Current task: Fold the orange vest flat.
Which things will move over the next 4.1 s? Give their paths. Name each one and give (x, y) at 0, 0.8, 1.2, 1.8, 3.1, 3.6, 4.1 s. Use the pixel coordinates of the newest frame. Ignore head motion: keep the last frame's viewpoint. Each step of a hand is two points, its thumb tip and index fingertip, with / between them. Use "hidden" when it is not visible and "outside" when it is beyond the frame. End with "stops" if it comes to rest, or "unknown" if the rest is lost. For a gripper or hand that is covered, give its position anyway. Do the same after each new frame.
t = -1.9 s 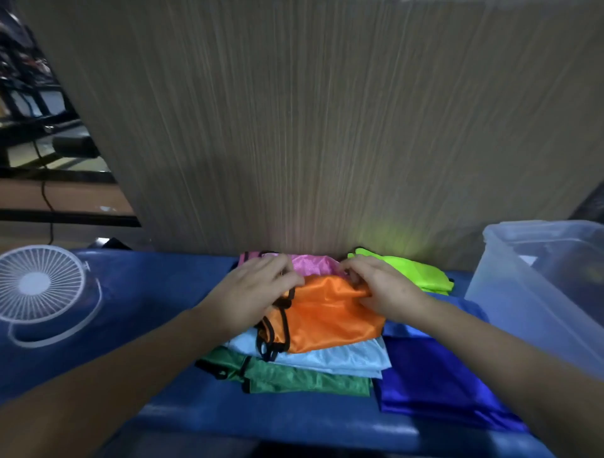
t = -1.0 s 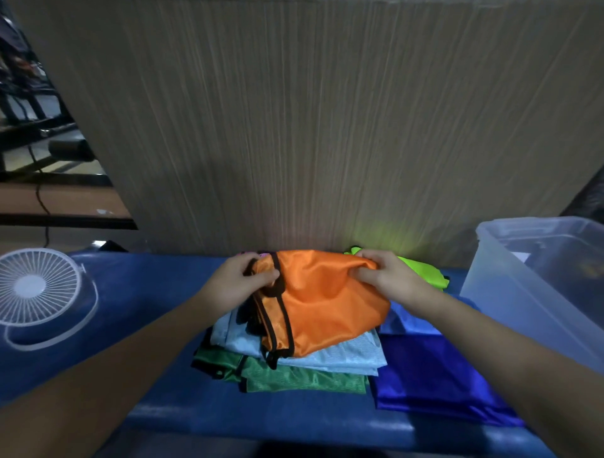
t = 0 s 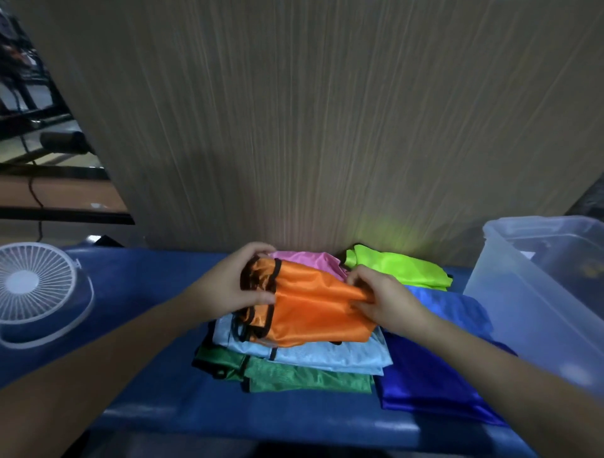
orange vest: (308, 304) (300, 336) (296, 335) (288, 342) (262, 402) (322, 393) (449, 346)
left hand: (275, 297)/(277, 255) (260, 333)/(257, 341) (273, 319)/(270, 286) (271, 330)/(264, 288) (248, 410)/(236, 379) (271, 367)/(283, 358) (420, 345)/(396, 310)
right hand: (360, 307)/(350, 289) (351, 354)/(352, 346) (318, 330)/(317, 295) (312, 349)/(313, 296) (318, 403)/(302, 352) (383, 403)/(357, 332) (522, 390)/(482, 313)

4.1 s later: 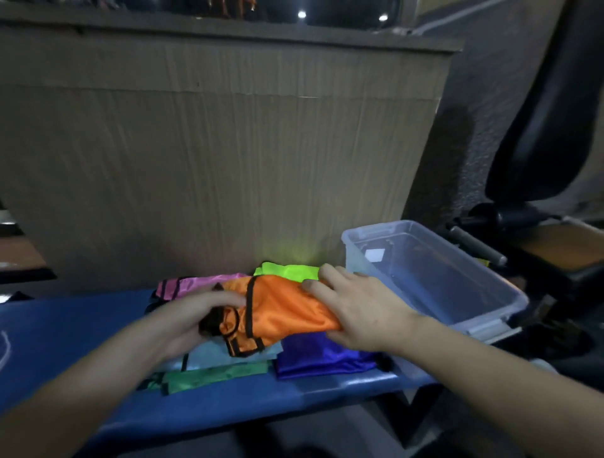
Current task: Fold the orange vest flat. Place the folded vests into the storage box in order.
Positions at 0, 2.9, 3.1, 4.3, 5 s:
orange vest: (276, 310) (415, 304) stops
light blue vest: (217, 355) hidden hidden (197, 345) (200, 339)
left hand: (251, 310)/(256, 298) (398, 279)/(404, 275) (401, 266)/(410, 263) (167, 342)/(166, 318) (160, 327)/(158, 319)
right hand: (327, 329)/(307, 288) (433, 304)/(423, 288) (436, 296)/(422, 278) (227, 352)/(234, 319) (227, 336)/(237, 330)

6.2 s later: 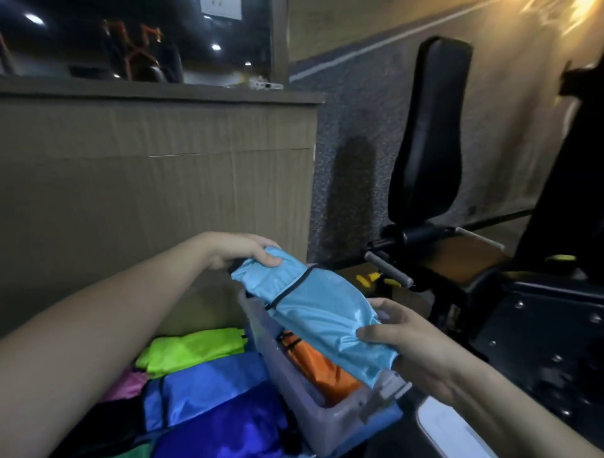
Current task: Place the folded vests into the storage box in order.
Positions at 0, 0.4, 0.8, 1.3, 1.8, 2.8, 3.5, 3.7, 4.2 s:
light blue vest: (316, 312) (331, 324) (339, 336) (309, 343) stops
dark green vest: (132, 452) (132, 452) (132, 452) (132, 452) (132, 452) outside outside outside outside
left hand: (277, 267)/(284, 265) (299, 291)/(303, 289) (317, 295)/(318, 292) (320, 290)/(321, 288) (236, 287)/(243, 282) outside outside outside outside
right hand: (358, 342)/(353, 315) (352, 343)/(356, 322) (358, 334)/(362, 317) (361, 323)/(358, 309) (273, 361)/(275, 332) outside outside outside outside

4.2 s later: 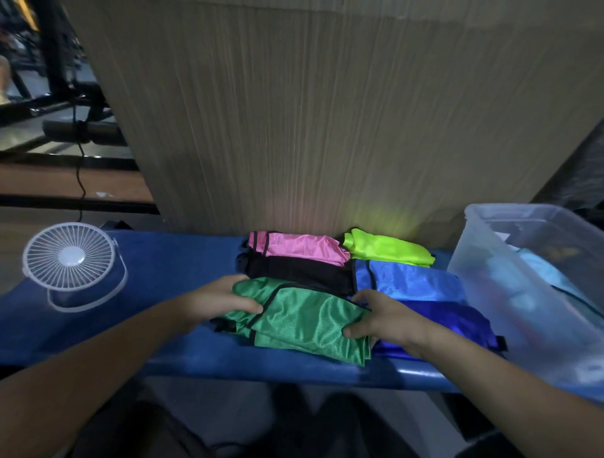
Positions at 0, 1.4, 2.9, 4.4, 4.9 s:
dark green vest: (300, 321) (601, 274) (543, 262) stops
black vest: (298, 272) (298, 272) (298, 272) (300, 298) (297, 319)
left hand: (263, 313)/(259, 299) (574, 224)/(563, 216) (457, 200)/(444, 195) (278, 289)/(266, 273) (280, 319)/(276, 307)
right hand: (348, 339)/(349, 308) outside (582, 274)/(566, 259) (315, 308)/(321, 278) (321, 326)/(318, 307)

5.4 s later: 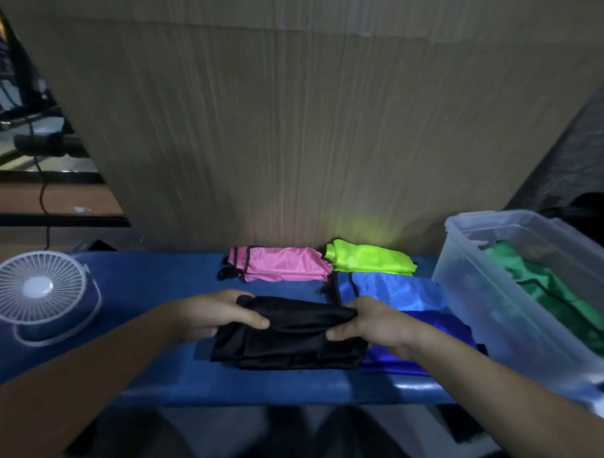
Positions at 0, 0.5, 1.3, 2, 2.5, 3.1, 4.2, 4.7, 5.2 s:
black vest: (293, 332) (487, 265) (571, 270) (561, 296) (555, 279) stops
pink vest: (280, 264) (280, 264) (280, 264) (280, 264) (280, 264) (282, 266) (269, 292) (280, 296) (392, 279)
left hand: (266, 330)/(274, 322) (453, 235)/(443, 229) (550, 238)/(528, 220) (545, 249)/(537, 227) (436, 231)/(428, 220) (238, 260)/(236, 256) (243, 280)/(234, 268) (245, 271)/(253, 257) (371, 244)/(376, 229)
right hand: (330, 341)/(331, 334) (549, 293)/(526, 284) outside outside (489, 260)/(489, 244) (309, 269)/(313, 261) (280, 287)/(289, 272) (306, 305)/(309, 286) (481, 311)/(471, 292)

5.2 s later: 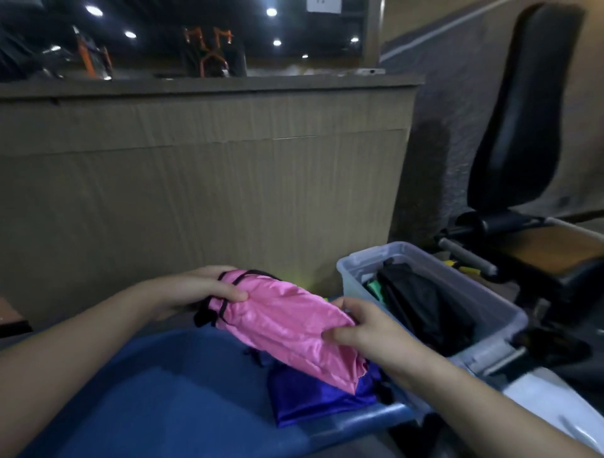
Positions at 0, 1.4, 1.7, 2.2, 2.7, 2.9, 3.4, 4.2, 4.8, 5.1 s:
pink vest: (291, 326) (400, 319) (399, 313) stops
dark royal blue vest: (316, 395) (316, 395) (316, 395) (316, 395) (321, 386) (321, 387) (312, 407) (307, 419) (312, 363) (369, 297)
left hand: (245, 302)/(255, 287) (389, 275)/(389, 260) (384, 266)/(384, 255) (263, 295)/(266, 295) (272, 385)/(264, 378) (286, 378)/(272, 370) (286, 414)/(268, 387) (273, 427)/(256, 408) (283, 342)/(273, 318) (338, 266)/(329, 245)
right hand: (328, 340)/(324, 325) (426, 314)/(433, 295) (416, 301)/(415, 286) (321, 318)/(321, 312) (323, 375)/(324, 353) (331, 386)/(335, 351) (320, 410)/(328, 369) (331, 427)/(344, 384) (342, 387)/(346, 342) (402, 319)/(411, 288)

